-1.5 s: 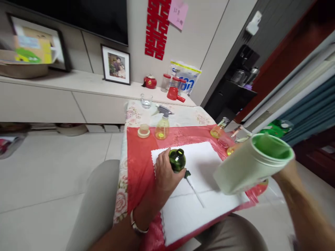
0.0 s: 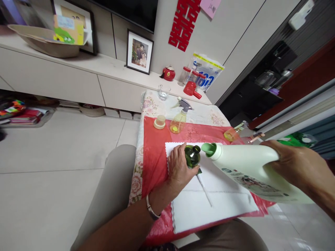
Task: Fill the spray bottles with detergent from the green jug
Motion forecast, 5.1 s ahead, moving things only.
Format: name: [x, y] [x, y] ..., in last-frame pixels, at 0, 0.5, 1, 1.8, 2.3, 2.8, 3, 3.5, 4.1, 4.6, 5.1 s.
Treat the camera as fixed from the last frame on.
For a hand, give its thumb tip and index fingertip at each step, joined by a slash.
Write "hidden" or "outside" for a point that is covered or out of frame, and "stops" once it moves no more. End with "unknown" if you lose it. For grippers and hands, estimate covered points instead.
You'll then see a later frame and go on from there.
pale green detergent jug: [254, 171] [253, 169] [254, 167] [254, 166] [254, 163] stops
right hand: [270, 161]/[259, 149] [267, 158]/[258, 144] [272, 155]/[259, 142] [274, 154]/[260, 139] [275, 153]/[259, 140] [274, 153]/[259, 141] [276, 155]/[260, 143] [273, 153]/[258, 140] stops

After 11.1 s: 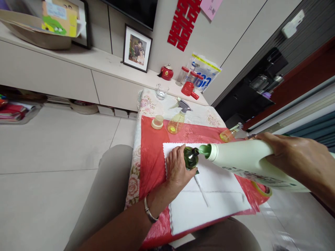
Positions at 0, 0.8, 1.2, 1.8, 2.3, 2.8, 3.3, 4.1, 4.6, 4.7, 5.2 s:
pale green detergent jug: [253, 161] [253, 161] [253, 161] [252, 161] [252, 161] [251, 161] [247, 157] [230, 141] stops
dark pump head with tube: [196, 178] [196, 178] [196, 178] [196, 178] [196, 178] [196, 178] [196, 178] [196, 178] [196, 178] [196, 178] [195, 171]
left hand: [193, 167]/[185, 146] [193, 167]/[186, 146] [192, 166]/[186, 146] [192, 167]/[186, 146] [192, 167]/[186, 146] [192, 167]/[186, 146] [191, 166]/[185, 146] [190, 163]/[184, 143] stops
right hand: [270, 153]/[256, 142] [272, 152]/[256, 141] [271, 153]/[256, 143] [272, 153]/[257, 143] [271, 152]/[256, 143] [270, 154]/[254, 142] [262, 152]/[252, 143] [235, 143]/[234, 144] [232, 159]/[240, 155] [228, 166]/[231, 162] [192, 173]/[193, 172]

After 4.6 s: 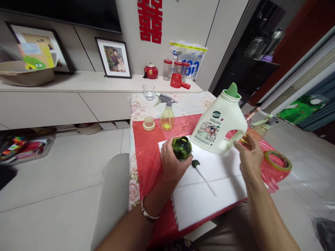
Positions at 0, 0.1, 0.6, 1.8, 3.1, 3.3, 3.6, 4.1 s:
dark green round bottle: [182, 148] [182, 148] [180, 148] [195, 158] [192, 159] stops
dark pump head with tube: [197, 167] [197, 167] [196, 162] [212, 138] [201, 149] stops
left hand: [188, 155]/[175, 137] [187, 154]/[174, 137] [187, 154]/[173, 137] [198, 169]/[191, 144] [195, 160]/[195, 147] stops
right hand: [234, 140]/[243, 134] [230, 149]/[234, 143] [193, 166]/[195, 164] [204, 144]/[206, 137] [197, 155]/[196, 146] stops

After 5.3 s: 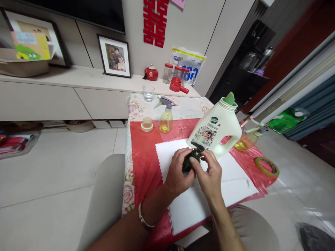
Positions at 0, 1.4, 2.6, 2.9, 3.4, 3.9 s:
dark green round bottle: [189, 162] [189, 163] [212, 165] [248, 161] [257, 155] [254, 157]
dark pump head with tube: [197, 150] [200, 148] [234, 152] [276, 151] [279, 147] [273, 149]
left hand: [192, 165]/[194, 151] [187, 162]/[192, 149] [199, 181]/[190, 149] [193, 173]/[193, 155] [192, 169]/[192, 154] [192, 169]/[192, 155]
right hand: [193, 158]/[194, 152] [193, 155]/[198, 155] [224, 156]/[229, 157] [263, 152]/[267, 150] [271, 144]/[275, 144] [264, 145]/[268, 145]

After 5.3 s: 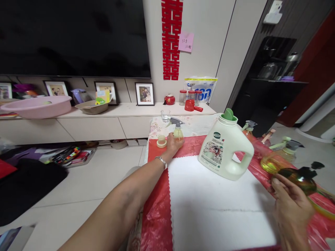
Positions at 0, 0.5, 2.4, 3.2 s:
grey trigger spray head: hidden [184, 146] [191, 155] [239, 135]
right hand: [269, 180]/[276, 175] [268, 179]/[274, 177] [189, 163]/[192, 155] [228, 136]/[228, 127]

